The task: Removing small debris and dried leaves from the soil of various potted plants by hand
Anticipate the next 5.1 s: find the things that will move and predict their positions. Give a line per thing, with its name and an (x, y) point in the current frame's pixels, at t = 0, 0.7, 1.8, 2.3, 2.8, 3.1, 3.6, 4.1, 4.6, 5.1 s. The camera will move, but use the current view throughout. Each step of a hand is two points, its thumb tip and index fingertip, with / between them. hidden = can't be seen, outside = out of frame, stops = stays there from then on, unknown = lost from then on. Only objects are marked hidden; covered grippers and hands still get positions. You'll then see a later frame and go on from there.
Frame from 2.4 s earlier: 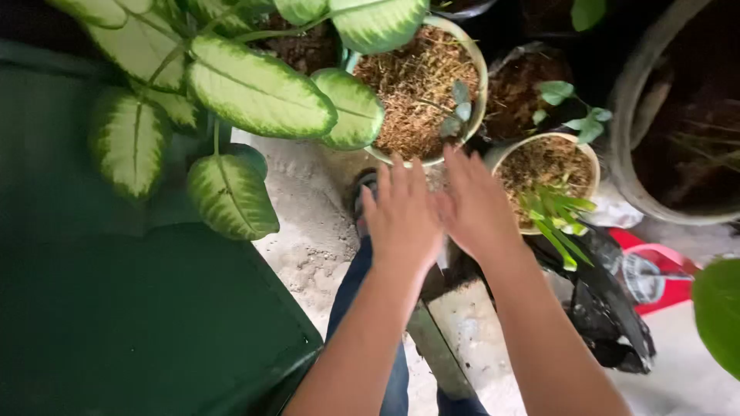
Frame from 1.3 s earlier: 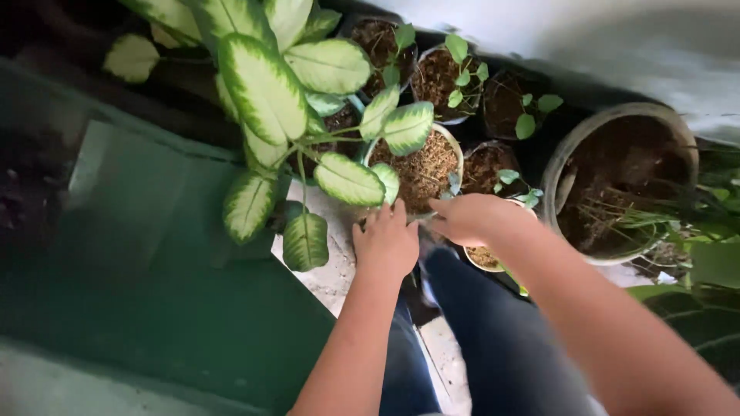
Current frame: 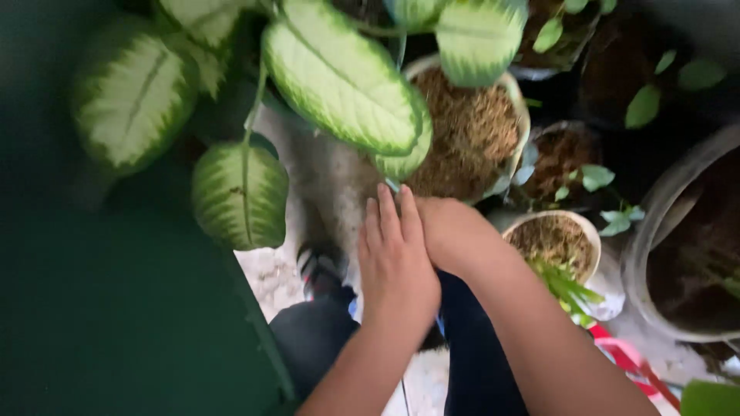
left hand: (416, 242)/(401, 187) (415, 263)/(375, 196) outside/(528, 386) outside (633, 309)/(656, 216) (561, 242)/(571, 179) (535, 182)/(553, 149) (512, 199)/(530, 159) (495, 162)/(500, 148) (468, 161)/(467, 151)
right hand: (402, 223)/(403, 213) (410, 240)/(400, 227) outside outside (667, 344)/(719, 259) (685, 205)/(683, 157) (625, 246)/(612, 222) (526, 172)/(541, 164) (524, 188)/(535, 179) (581, 215)/(586, 208)

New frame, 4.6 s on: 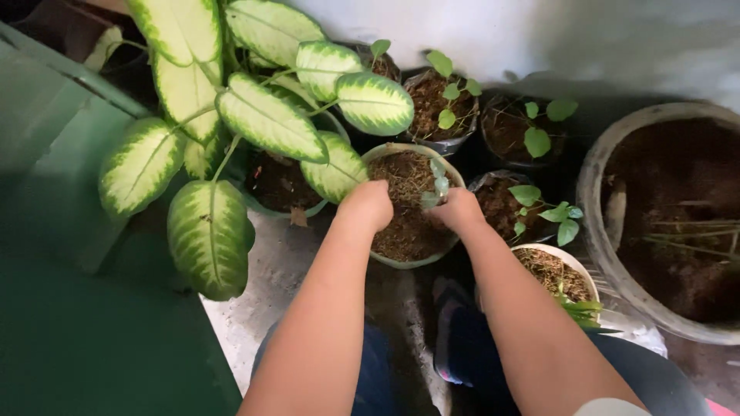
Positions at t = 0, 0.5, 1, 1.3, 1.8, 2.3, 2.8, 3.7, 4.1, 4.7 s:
left hand: (379, 199)/(384, 192) (373, 208)/(374, 203) (418, 217)/(414, 208) (422, 223)/(415, 212) (433, 225)/(427, 216) (428, 221)/(416, 204) (422, 213)/(416, 200) (422, 231)/(430, 223) (415, 228)/(418, 222) (414, 231)/(418, 227)
right hand: (428, 215)/(434, 207) (461, 216)/(464, 211) (458, 218)/(458, 211) (457, 233)/(458, 226) (456, 221)/(458, 216) (445, 222)/(446, 218) (456, 220)/(457, 217) (445, 177)/(447, 160) (422, 178)/(407, 167) (445, 186)/(441, 183)

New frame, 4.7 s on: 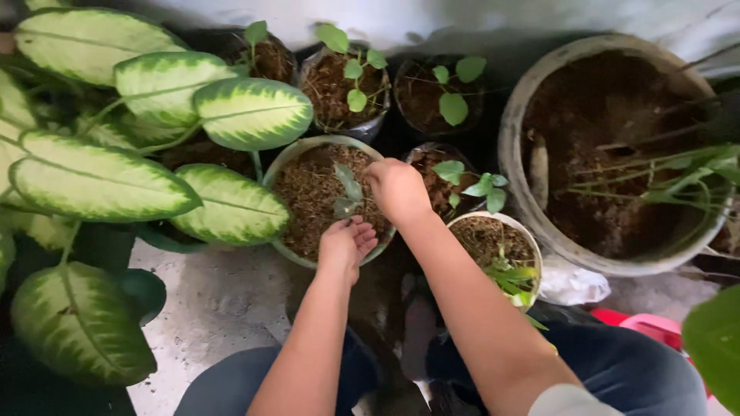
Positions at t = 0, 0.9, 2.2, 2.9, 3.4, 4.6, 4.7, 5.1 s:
left hand: (356, 225)/(361, 219) (363, 228)/(368, 221) (367, 204)/(380, 206) (324, 235)/(345, 224) (343, 231)/(360, 230) (338, 228)/(347, 225) (348, 229)/(349, 223) (351, 229)/(350, 219)
right hand: (372, 176)/(367, 173) (401, 203)/(393, 193) (390, 215)/(389, 205) (396, 211)/(394, 201) (366, 269)/(360, 259) (389, 205)/(390, 186) (382, 207)/(381, 183) (395, 208)/(398, 201)

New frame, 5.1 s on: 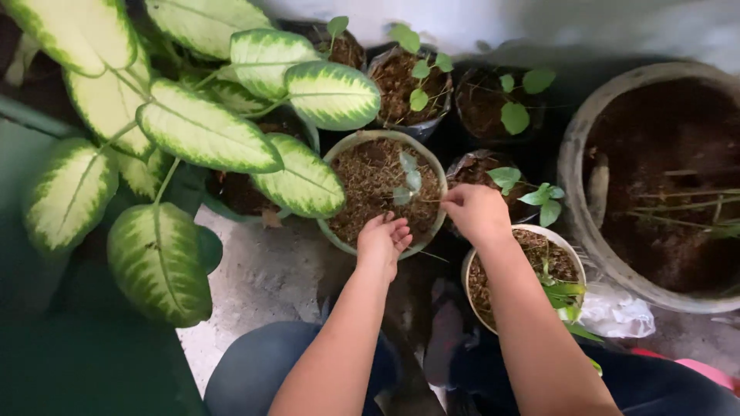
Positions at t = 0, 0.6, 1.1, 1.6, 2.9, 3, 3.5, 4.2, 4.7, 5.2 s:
bunch of thin stems and dried debris: (412, 248) (417, 247) (417, 245) (418, 249) (398, 257) (400, 256) (399, 253) (397, 249) (405, 260) (401, 260)
left hand: (393, 222)/(392, 212) (391, 214)/(397, 213) (397, 223)/(399, 215) (396, 218)/(403, 212) (381, 216)/(382, 210) (383, 213)/(384, 206) (389, 214)/(397, 210) (376, 205)/(387, 203) (393, 204)/(402, 208) (412, 211)/(413, 176)
right hand: (443, 206)/(446, 199) (463, 212)/(463, 212) (457, 211)/(456, 209) (435, 209)/(431, 202) (411, 216)/(415, 212) (406, 221)/(410, 214) (403, 243)/(398, 233) (470, 187)/(420, 189) (442, 185)/(428, 195) (435, 227)/(459, 161)

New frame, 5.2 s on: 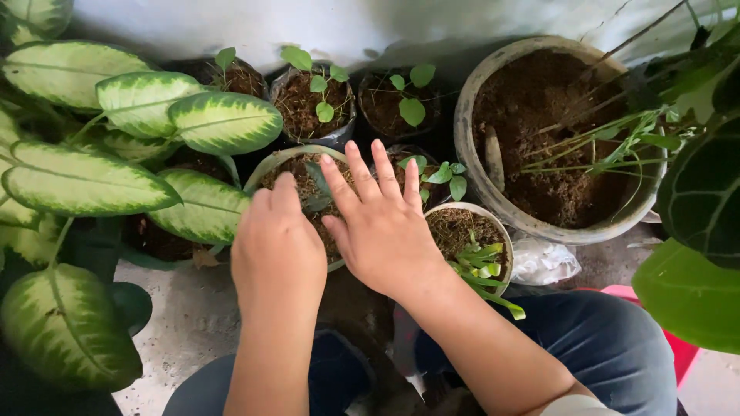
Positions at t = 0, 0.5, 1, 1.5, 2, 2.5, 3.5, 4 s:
left hand: (298, 214)/(292, 182) (294, 217)/(298, 207) (321, 229)/(326, 220) (318, 229)/(323, 220) (320, 228)/(324, 219) (321, 225)/(326, 219) (307, 225)/(313, 221) (305, 223)/(312, 222)
right hand: (326, 223)/(328, 158) (325, 229)/(329, 174) (366, 188)/(366, 179) (334, 180)/(319, 165) (350, 175)/(353, 174) (367, 192)/(370, 190) (330, 205)/(338, 196) (343, 208)/(347, 204)

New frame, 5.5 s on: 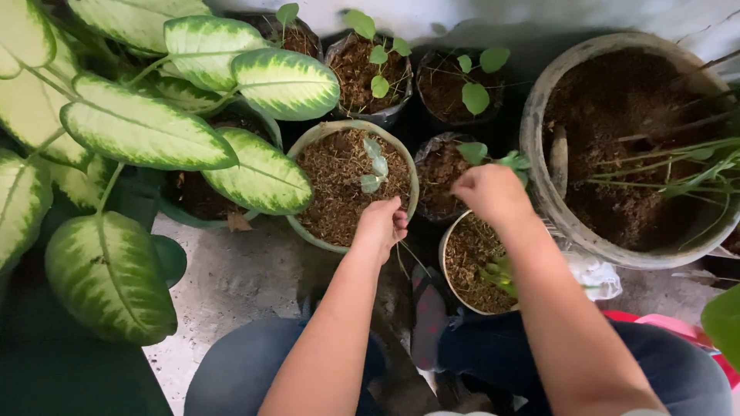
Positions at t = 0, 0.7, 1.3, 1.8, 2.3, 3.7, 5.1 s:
bunch of thin stems and dried debris: (402, 247) (402, 249) (403, 243) (398, 238) (399, 236) (405, 230) (404, 218)
left hand: (397, 198)/(401, 205) (395, 209)/(398, 208) (394, 207)/(398, 203) (382, 199)/(390, 199) (382, 196)/(388, 194) (395, 198)/(399, 197) (386, 183)/(397, 188)
right hand: (462, 190)/(462, 188) (429, 218)/(436, 216) (457, 177)/(458, 175) (405, 241)/(398, 232) (436, 183)/(436, 182) (445, 160)/(445, 156) (444, 150)/(444, 153)

